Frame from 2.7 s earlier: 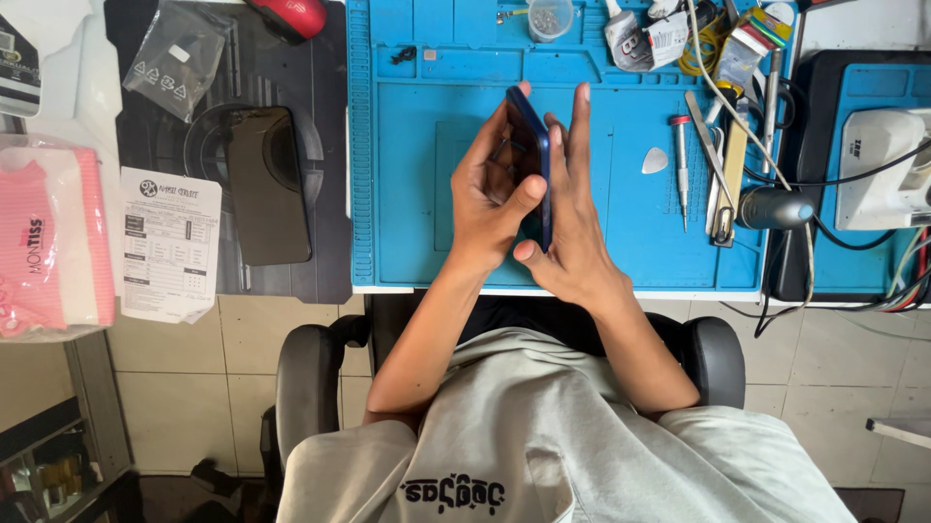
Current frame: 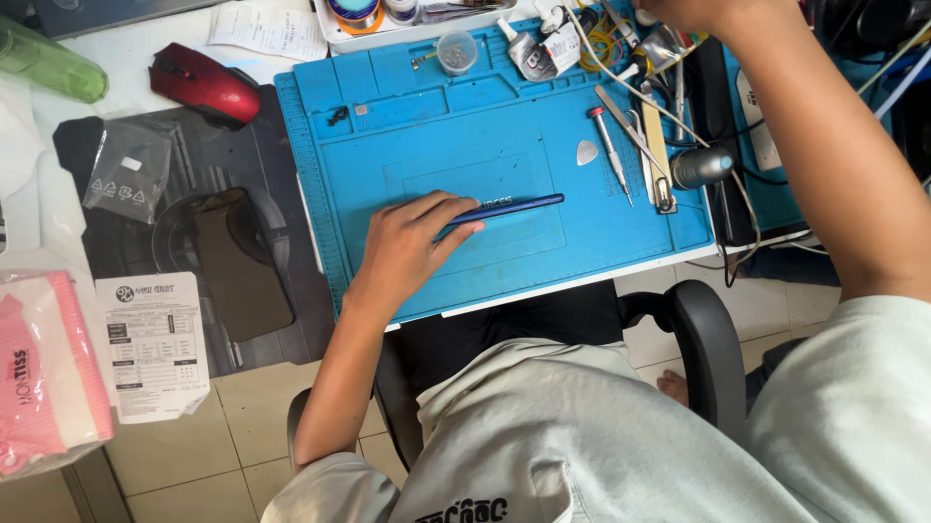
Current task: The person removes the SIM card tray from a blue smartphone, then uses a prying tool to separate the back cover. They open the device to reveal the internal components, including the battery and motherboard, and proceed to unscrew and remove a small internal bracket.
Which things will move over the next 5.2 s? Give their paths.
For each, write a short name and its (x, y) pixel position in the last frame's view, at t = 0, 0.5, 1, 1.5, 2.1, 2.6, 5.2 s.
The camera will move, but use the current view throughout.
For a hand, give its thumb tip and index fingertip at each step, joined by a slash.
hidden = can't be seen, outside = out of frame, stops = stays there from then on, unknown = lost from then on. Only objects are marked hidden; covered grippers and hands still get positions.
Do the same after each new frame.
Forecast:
blue smartphone: (487, 211) (491, 212) (496, 204) (503, 206) (506, 206) (505, 206) (496, 221)
left hand: (482, 229)/(470, 210) (485, 228)/(473, 209) (489, 223)/(478, 202) (495, 222)/(480, 185) (499, 226)/(491, 195) (495, 227)/(489, 197) (490, 236)/(472, 214)

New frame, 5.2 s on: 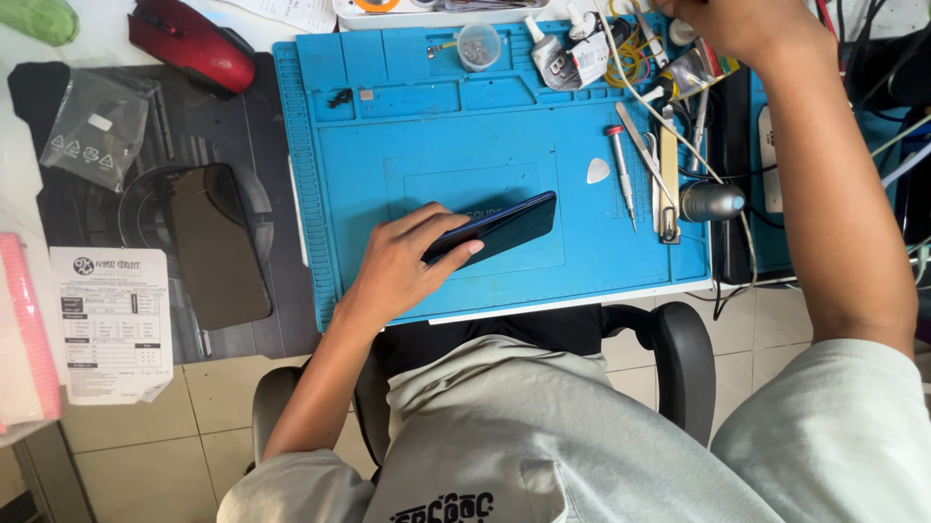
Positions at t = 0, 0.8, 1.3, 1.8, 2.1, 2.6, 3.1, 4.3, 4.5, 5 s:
blue smartphone: (487, 231) (496, 229) (478, 214) (453, 158) (456, 174) (472, 163) (459, 167) (439, 199) (471, 199) (469, 209)
left hand: (479, 246)/(463, 221) (487, 247)/(472, 219) (482, 210)/(432, 144) (496, 192)/(462, 136) (494, 203)/(467, 152) (505, 181)/(482, 132) (493, 182)/(471, 136) (459, 204)/(439, 187) (488, 212)/(460, 199) (452, 224)/(445, 206)

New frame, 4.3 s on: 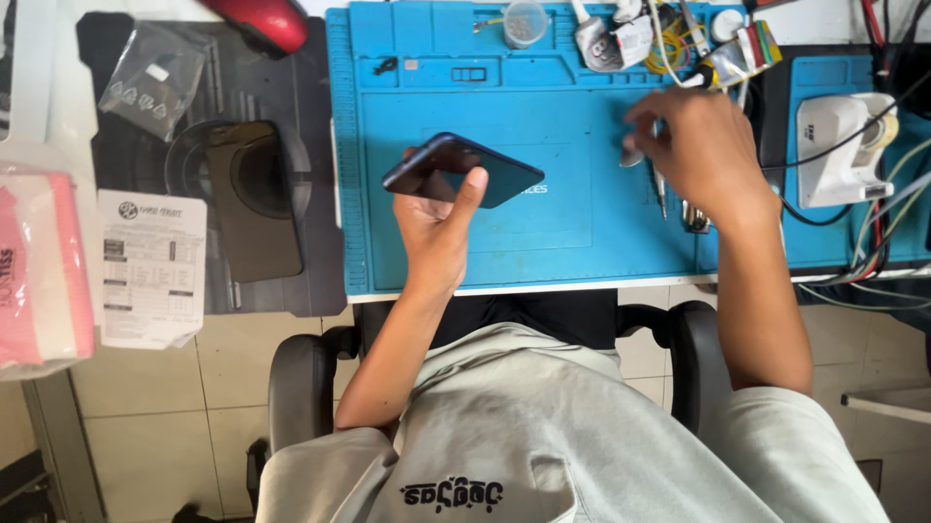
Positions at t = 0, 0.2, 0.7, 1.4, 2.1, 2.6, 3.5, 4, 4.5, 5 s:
blue smartphone: (463, 171) (496, 171) (492, 182) (516, 176) (514, 177) (502, 177) (531, 161) (542, 180) (570, 188) (583, 187)
translucent plastic prying pick: (630, 154) (620, 152) (627, 150) (593, 168) (579, 172) (543, 184) (613, 196) (570, 185) (596, 194) hidden
left hand: (483, 177)/(463, 159) (511, 185)/(484, 170) (474, 196)/(469, 178) (496, 189)/(493, 170) (497, 188)/(491, 176) (497, 186)/(494, 170) (531, 182)/(518, 159) (551, 191)/(550, 162) (582, 204)/(584, 174) (592, 199)/(589, 174)
right hand: (629, 139)/(633, 120) (624, 164)/(632, 136) (626, 154)/(640, 137) (599, 165)/(606, 160) (585, 170)/(591, 170) (544, 188)/(554, 187) (610, 186)/(632, 175) (572, 183)/(582, 182) (594, 197)/(610, 195) (600, 192)/(617, 192)

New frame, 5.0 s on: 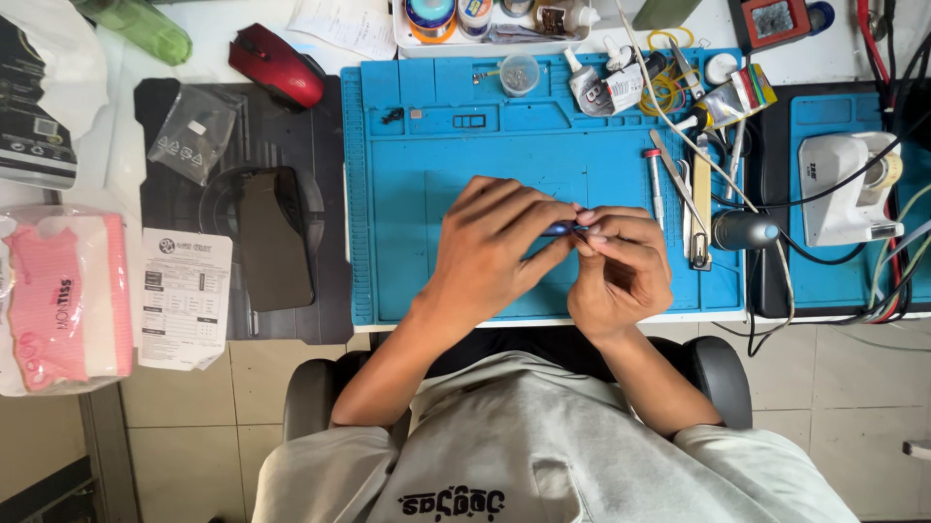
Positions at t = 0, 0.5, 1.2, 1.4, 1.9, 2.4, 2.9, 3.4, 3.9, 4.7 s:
blue smartphone: (561, 228) (561, 215) (573, 206) (574, 206) (582, 217) (597, 215) (598, 213) (615, 218) (595, 200) (572, 213)
left hand: (571, 239)/(564, 217) (572, 224)/(563, 198) (593, 225)/(569, 199) (592, 233)/(571, 199) (597, 239)/(574, 209) (623, 227)/(596, 197) (620, 223)/(591, 199) (620, 236)/(608, 202) (634, 219)/(565, 139) (600, 232)/(541, 151)
right hand: (578, 233)/(594, 234) (581, 219)/(593, 224) (597, 199)/(611, 207) (595, 208)/(610, 214) (610, 216)/(612, 212) (649, 214)/(662, 219) (639, 216)/(656, 222) (634, 225)/(647, 242) (643, 204)/(651, 193) (596, 221)/(611, 218)

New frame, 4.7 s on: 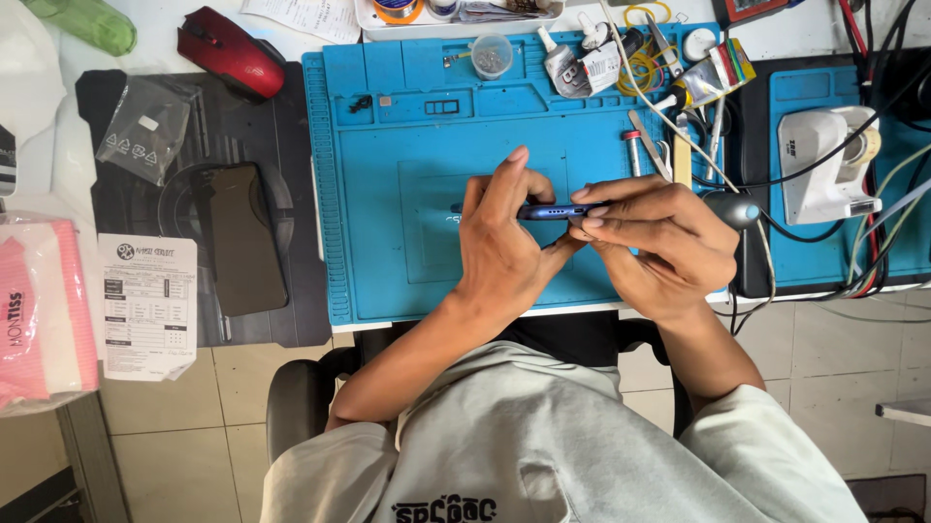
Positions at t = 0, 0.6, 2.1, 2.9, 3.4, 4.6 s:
blue smartphone: (554, 212) (559, 210) (517, 200) (534, 197) (508, 199) (487, 208)
left hand: (584, 228)/(519, 149) (586, 228)/(531, 149) (625, 206)/(623, 127) (515, 208)/(519, 187) (471, 216)/(480, 180) (413, 324)/(413, 305)
right hand: (579, 220)/(595, 217) (585, 219)/(599, 215) (641, 227)/(633, 200) (588, 207)/(579, 206) (562, 202)/(562, 196) (543, 211)/(544, 208)

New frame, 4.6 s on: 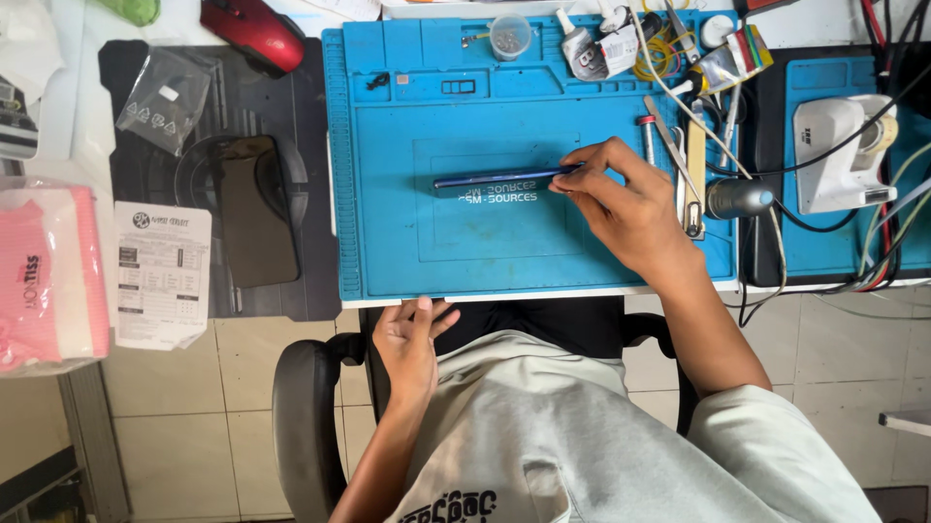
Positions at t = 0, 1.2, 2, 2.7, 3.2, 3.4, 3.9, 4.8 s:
blue smartphone: (506, 179) (511, 174) (490, 194) (495, 205) (488, 204) (487, 207) (494, 227) (515, 202)
left hand: (425, 298)/(425, 282) (457, 241)/(414, 154) (487, 219)/(502, 183) (495, 221)/(509, 201) (506, 226)/(516, 210) (503, 236)/(519, 213) (553, 237)/(531, 226) (567, 208)/(513, 153)
right hand: (562, 185)/(564, 179) (564, 181)/(567, 175) (549, 190)/(572, 199) (545, 216)/(572, 216) (536, 215)/(546, 201) (528, 214)/(540, 211) (524, 227)/(543, 219) (571, 200)/(589, 200)

